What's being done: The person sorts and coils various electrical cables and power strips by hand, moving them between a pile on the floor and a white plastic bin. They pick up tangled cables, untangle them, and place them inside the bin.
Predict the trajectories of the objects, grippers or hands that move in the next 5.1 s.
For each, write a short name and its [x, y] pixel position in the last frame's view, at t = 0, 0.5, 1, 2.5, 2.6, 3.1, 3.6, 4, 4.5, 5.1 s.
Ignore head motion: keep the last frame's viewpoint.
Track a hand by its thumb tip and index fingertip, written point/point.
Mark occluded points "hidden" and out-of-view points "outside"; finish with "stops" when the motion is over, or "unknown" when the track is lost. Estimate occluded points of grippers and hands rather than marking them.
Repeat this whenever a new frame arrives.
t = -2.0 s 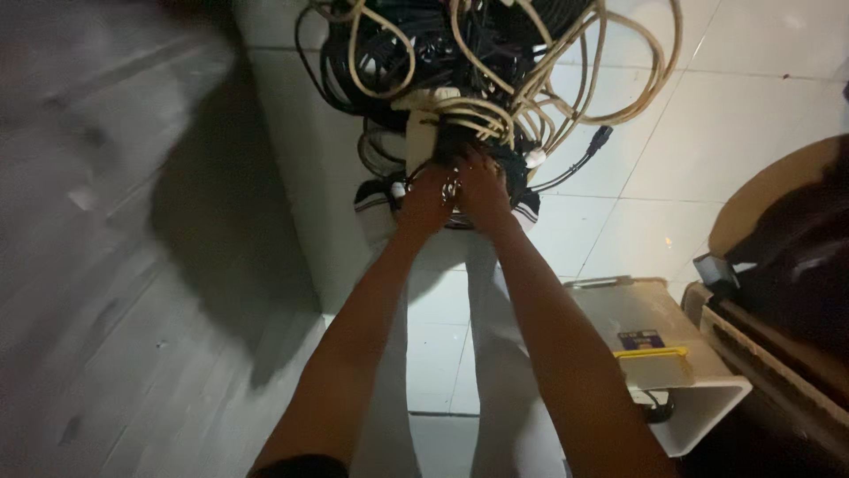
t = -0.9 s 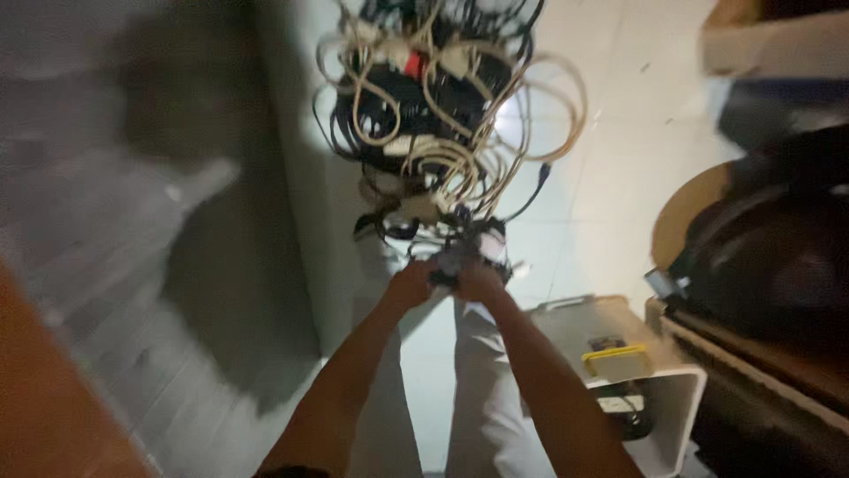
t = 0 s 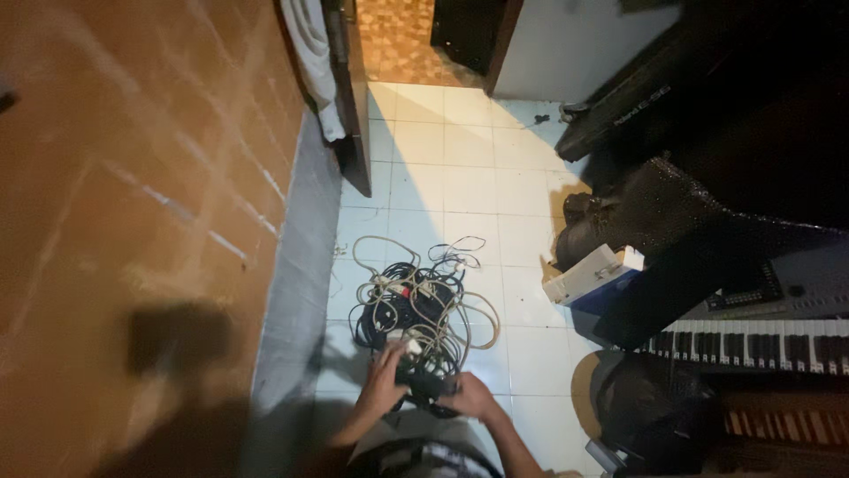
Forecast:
coiled black extension cord with white power strip: [424, 384] [412, 366] [413, 372] [415, 352] [415, 352] [410, 348] [406, 350] [408, 341] [417, 354] [411, 357]
left hand: [406, 390]/[404, 346] [385, 363]/[373, 331] [384, 365]/[365, 333] [386, 354]/[381, 331] [386, 352]/[382, 334] [377, 341]/[362, 309] [378, 342]/[379, 340] [377, 339]/[370, 352] [395, 342]/[386, 352] [407, 354]/[401, 324]
right hand: [441, 404]/[445, 394] [449, 391]/[453, 389] [442, 389]/[443, 387] [460, 368]/[479, 375] [457, 375]/[470, 379] [457, 377]/[437, 352] [443, 364]/[453, 368] [451, 339]/[454, 347] [440, 347]/[455, 300] [430, 354]/[428, 344]

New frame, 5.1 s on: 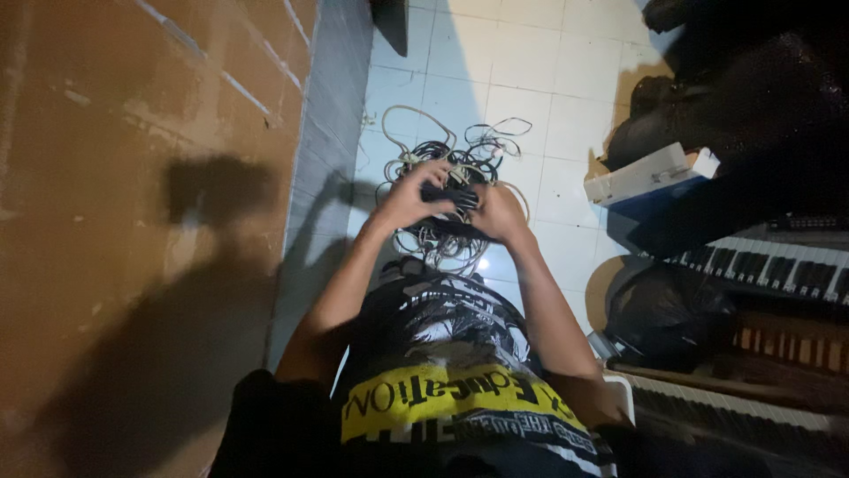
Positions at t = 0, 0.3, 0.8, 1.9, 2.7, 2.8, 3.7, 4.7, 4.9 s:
coiled black extension cord with white power strip: [451, 212] [446, 210] [439, 220] [428, 214] [425, 209] [425, 208] [432, 201] [447, 201] [454, 201]
left hand: [448, 207]/[445, 176] [386, 191]/[383, 177] [422, 208]/[424, 206] [399, 189]/[424, 186] [426, 178]/[449, 181] [426, 179]/[448, 180] [412, 205]/[428, 204] [412, 199]/[410, 187] [411, 190]/[415, 183]
right hand: [471, 212]/[470, 201] [483, 204]/[483, 201] [476, 214]/[479, 208] [468, 202]/[468, 195] [438, 218]/[442, 191] [437, 216]/[441, 186] [471, 184]/[476, 199] [503, 188]/[495, 201] [500, 187]/[495, 193]

